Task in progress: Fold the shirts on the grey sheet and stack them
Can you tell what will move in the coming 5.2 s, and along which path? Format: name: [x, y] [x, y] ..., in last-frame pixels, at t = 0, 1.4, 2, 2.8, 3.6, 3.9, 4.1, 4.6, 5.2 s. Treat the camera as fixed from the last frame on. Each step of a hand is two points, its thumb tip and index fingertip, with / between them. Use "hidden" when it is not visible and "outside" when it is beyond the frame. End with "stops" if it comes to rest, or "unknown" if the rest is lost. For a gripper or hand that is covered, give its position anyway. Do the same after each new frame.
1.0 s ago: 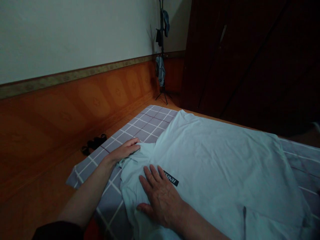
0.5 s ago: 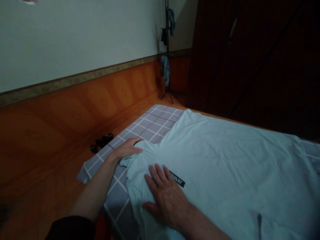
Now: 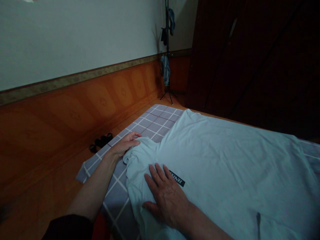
pale blue T-shirt: [219, 179] [227, 187] [227, 183] [229, 183] [227, 184] [225, 184] [222, 184] [216, 177] [219, 172]
left hand: [141, 142]/[141, 138] [154, 179]/[151, 173] [151, 186]/[148, 185] [142, 182]/[143, 182] [129, 177]/[131, 176] [150, 168]/[155, 158] [160, 172]/[167, 161] [186, 123]/[188, 120] [197, 115]/[195, 112]
right hand: [145, 207]/[144, 176] [160, 172]/[160, 168] [159, 164]/[158, 159] [175, 162]/[169, 160] [174, 164]/[170, 163] [171, 167]/[169, 164] [172, 167]/[170, 167] [173, 169]/[172, 167] [168, 169]/[169, 166]

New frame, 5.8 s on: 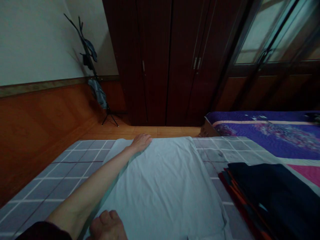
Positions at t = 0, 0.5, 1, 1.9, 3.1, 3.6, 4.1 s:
pale blue T-shirt: [158, 195] [160, 198] [153, 227] outside outside outside hidden
left hand: [152, 139]/[152, 139] [172, 147]/[170, 136] outside outside unknown
right hand: [88, 233]/[86, 239] outside outside unknown

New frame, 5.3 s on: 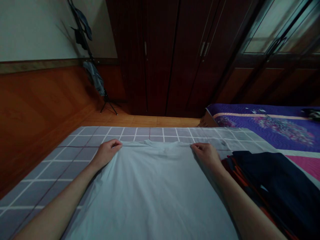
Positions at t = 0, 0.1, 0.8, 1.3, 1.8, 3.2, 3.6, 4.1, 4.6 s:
left hand: [121, 145]/[121, 146] [122, 145]/[123, 144] [143, 170]/[145, 151] [134, 160]/[134, 146] [143, 176]/[146, 155] [149, 203]/[154, 175] [105, 221]/[111, 190] [101, 223]/[105, 189] [102, 217]/[104, 186]
right hand: [192, 145]/[191, 146] [193, 146]/[194, 146] [172, 158]/[176, 144] [181, 153]/[187, 142] [166, 166]/[169, 148] [184, 232]/[182, 196] [202, 230]/[202, 197] [200, 227]/[201, 195] [223, 206]/[226, 189]

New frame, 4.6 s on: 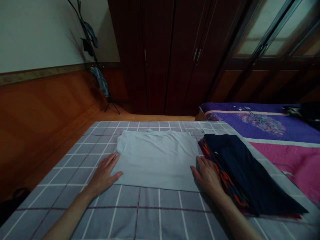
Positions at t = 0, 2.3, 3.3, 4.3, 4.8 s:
pale blue T-shirt: [158, 159] [156, 158] [134, 158] [144, 189] [146, 184]
left hand: [120, 172]/[120, 156] [106, 158]/[107, 154] [107, 170]/[106, 158] [115, 185]/[114, 188] [118, 158]/[113, 164]
right hand: [194, 166]/[198, 158] [190, 161]/[189, 149] [150, 184]/[144, 180] [179, 186]/[174, 178] [153, 144]/[156, 143]

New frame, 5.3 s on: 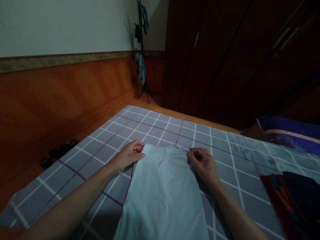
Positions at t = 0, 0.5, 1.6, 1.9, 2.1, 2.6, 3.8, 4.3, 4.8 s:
pale blue T-shirt: [163, 190] [164, 191] [165, 193] [164, 192] [164, 192] [165, 193] [163, 196] [164, 197] [160, 206]
left hand: [144, 156]/[144, 149] [145, 151]/[145, 141] [147, 150]/[147, 144] [146, 151]/[147, 144] [146, 151]/[147, 144] [146, 151]/[150, 146] [159, 182]/[164, 157] [159, 186]/[167, 164] [160, 187]/[167, 164]
right hand: [190, 153]/[189, 152] [192, 151]/[192, 149] [195, 155]/[194, 158] [192, 157]/[194, 158] [192, 156]/[194, 159] [194, 155]/[193, 153] [169, 171]/[180, 151] [164, 178]/[171, 155] [161, 183]/[167, 158]

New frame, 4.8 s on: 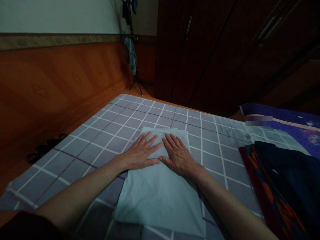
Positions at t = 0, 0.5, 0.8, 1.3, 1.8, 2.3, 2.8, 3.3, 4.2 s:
right hand: [159, 159]/[163, 139] [170, 149]/[176, 134] [166, 153]/[171, 136] [168, 152]/[173, 135] [163, 161]/[169, 139] [168, 210]/[168, 177] [175, 203]/[174, 176] [175, 201]/[175, 175] [173, 208]/[173, 179]

